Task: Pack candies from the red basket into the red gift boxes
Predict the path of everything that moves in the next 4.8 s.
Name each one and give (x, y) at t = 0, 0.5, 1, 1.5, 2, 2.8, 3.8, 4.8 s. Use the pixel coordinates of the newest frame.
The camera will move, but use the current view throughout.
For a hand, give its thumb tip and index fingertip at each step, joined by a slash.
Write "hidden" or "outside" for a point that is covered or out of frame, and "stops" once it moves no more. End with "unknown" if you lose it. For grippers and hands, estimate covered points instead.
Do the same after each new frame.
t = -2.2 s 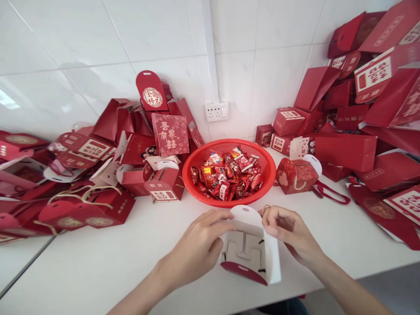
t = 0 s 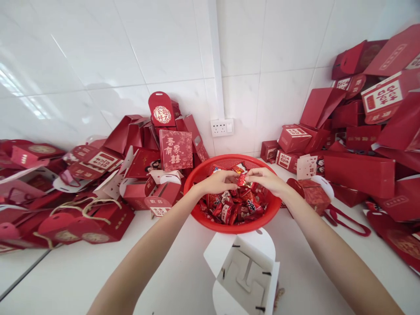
bunch of red wrapped candies: (244, 179) (247, 171) (259, 164) (259, 164) (258, 163) (254, 165) (261, 170) (254, 170)
left hand: (239, 187)/(242, 183) (242, 177)/(240, 182) (239, 200)/(237, 195) (224, 174)/(226, 172) (231, 186)/(240, 184) (243, 164)/(241, 173) (224, 165)/(233, 168) (243, 175)/(240, 179)
right hand: (242, 179)/(246, 182) (247, 172)/(250, 169) (254, 164)/(255, 163) (253, 164)/(255, 163) (252, 164)/(253, 164) (248, 167)/(248, 166) (256, 162)/(256, 163) (245, 171)/(244, 169)

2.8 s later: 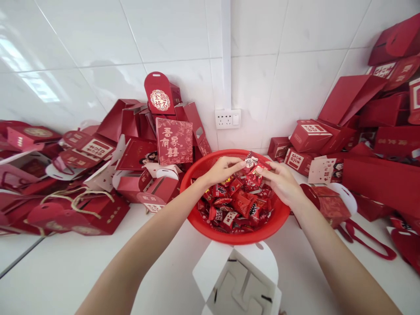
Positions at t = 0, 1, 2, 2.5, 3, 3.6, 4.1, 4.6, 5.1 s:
bunch of red wrapped candies: (261, 166) (270, 173) (262, 172) (263, 171) (262, 170) (262, 171) (260, 173) (264, 173) (273, 168)
red candy packet with black character: hidden hidden (242, 173) (241, 178) (245, 170) (243, 172) (240, 170) (244, 165) (251, 166)
left hand: (248, 164)/(245, 173) (226, 162)/(237, 166) (247, 176)/(244, 179) (249, 171)/(242, 179) (247, 167)/(245, 170) (248, 165)/(239, 174) (246, 160)/(242, 170) (246, 153)/(244, 165) (257, 152)/(253, 164)
right hand: (255, 168)/(254, 166) (264, 162)/(264, 164) (251, 173)/(249, 170) (252, 171)/(252, 168) (252, 172)/(252, 171) (250, 173)/(251, 172) (248, 175)/(248, 173) (252, 172)/(256, 168) (258, 168)/(265, 163)

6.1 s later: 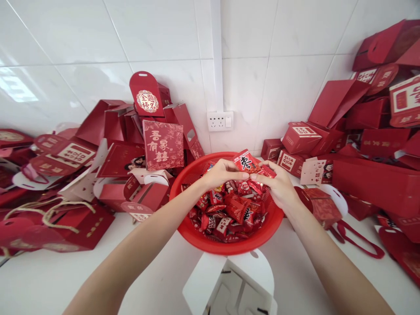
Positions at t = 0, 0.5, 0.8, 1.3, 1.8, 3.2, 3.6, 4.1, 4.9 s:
bunch of red wrapped candies: (264, 174) (262, 175) (259, 177) (260, 178) (263, 175) (259, 166) (257, 167) (255, 168) (254, 166)
red candy packet with black character: (245, 163) (244, 164) (237, 172) (239, 176) (237, 159) (236, 158) (238, 165) stops
left hand: (253, 177)/(248, 177) (252, 179)/(246, 180) (249, 169)/(245, 173) (247, 163)/(238, 177) (242, 170)/(240, 164) (244, 166)/(241, 156) (248, 176)/(246, 162) (249, 180)/(248, 166) (253, 176)/(249, 166)
right hand: (249, 176)/(258, 169) (248, 179)/(255, 170) (243, 183)/(251, 175) (244, 182)/(253, 175) (255, 165)/(260, 165) (260, 168)/(262, 164) (257, 167)/(261, 162) (254, 167)/(256, 167) (251, 166)/(248, 169)

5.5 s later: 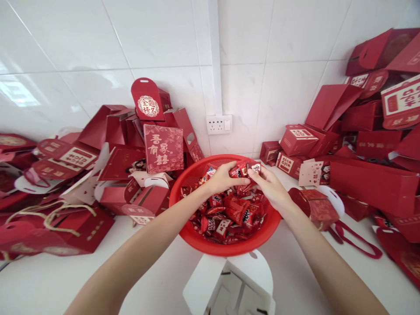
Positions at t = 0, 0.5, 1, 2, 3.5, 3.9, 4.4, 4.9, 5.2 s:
left hand: (251, 182)/(247, 167) (251, 175)/(245, 171) (250, 171)/(246, 168) (252, 177)/(248, 167) (248, 170)/(240, 176) (237, 159)/(241, 170) (226, 196)/(233, 187) (234, 204)/(233, 193) (236, 210)/(237, 202)
right hand: (246, 169)/(246, 174) (248, 168)/(247, 170) (250, 167)/(247, 169) (248, 166)/(249, 174) (250, 167)/(251, 177) (255, 164)/(254, 170) (257, 162)/(258, 166) stops

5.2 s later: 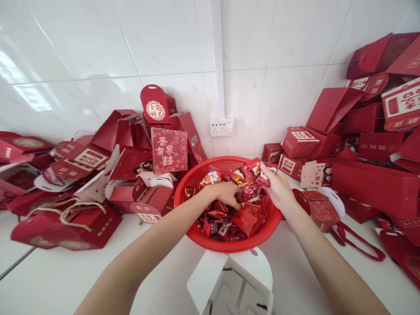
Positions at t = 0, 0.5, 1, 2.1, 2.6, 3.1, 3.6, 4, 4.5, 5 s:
small red and gold candy: hidden (237, 194) (236, 169) (235, 169) (228, 166) (234, 165) (234, 163) (228, 166) (225, 165) (231, 165)
left hand: (238, 210)/(239, 203) (233, 207)/(239, 204) (235, 169)/(232, 169) (237, 159)/(233, 165) (232, 161)/(232, 161) (237, 167)/(233, 164) (233, 163)/(233, 160) (234, 167)/(233, 162) (233, 164)/(232, 165) (233, 166)/(232, 161)

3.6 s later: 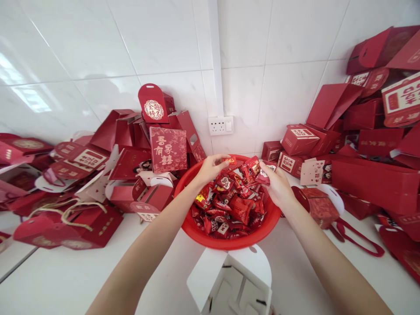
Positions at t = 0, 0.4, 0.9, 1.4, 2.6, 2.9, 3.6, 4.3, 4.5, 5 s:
small red and gold candy: (233, 162) (227, 164) (224, 163) (230, 163) (223, 165) stops
left hand: (232, 161)/(232, 158) (233, 166)/(232, 161) (231, 163)/(231, 164) (232, 164)/(231, 159) (231, 168)/(228, 163) (231, 168)/(228, 163) (227, 164)/(230, 164) (230, 167)/(225, 171) (230, 168)/(227, 171) (222, 166)/(227, 167)

